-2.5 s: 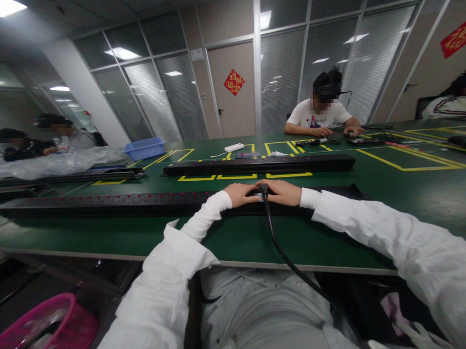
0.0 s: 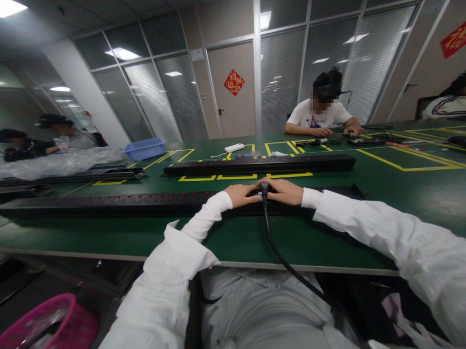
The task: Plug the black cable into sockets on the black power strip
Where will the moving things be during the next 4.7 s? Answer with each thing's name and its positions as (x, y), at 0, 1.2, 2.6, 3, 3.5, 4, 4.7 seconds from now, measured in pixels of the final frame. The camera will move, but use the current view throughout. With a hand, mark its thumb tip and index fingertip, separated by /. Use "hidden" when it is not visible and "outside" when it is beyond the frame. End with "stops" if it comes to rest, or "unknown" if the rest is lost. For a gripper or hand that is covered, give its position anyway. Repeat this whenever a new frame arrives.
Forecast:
black power plug with cable: (264, 188) (282, 184) (282, 186) (281, 190) stops
left hand: (262, 198)/(260, 190) (263, 203)/(261, 189) (263, 202)/(261, 188) (263, 203)/(261, 189) (270, 204)/(265, 191) (284, 205)/(274, 190) (282, 207)/(274, 190)
right hand: (263, 195)/(259, 186) (278, 190)/(268, 184) (278, 193)/(270, 183) (280, 198)/(269, 184) stops

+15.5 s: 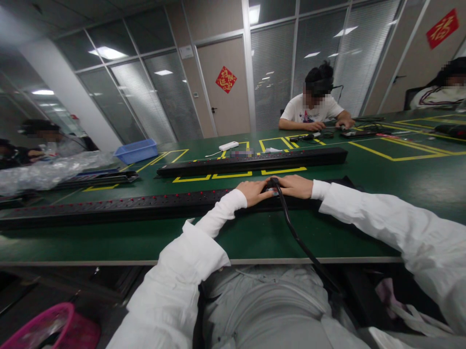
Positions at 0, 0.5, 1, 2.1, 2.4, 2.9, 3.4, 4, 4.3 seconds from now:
left hand: (277, 193)/(271, 182) (277, 202)/(269, 187) (277, 201)/(268, 187) (277, 201)/(269, 187) (277, 201)/(269, 186) (277, 201)/(267, 188) stops

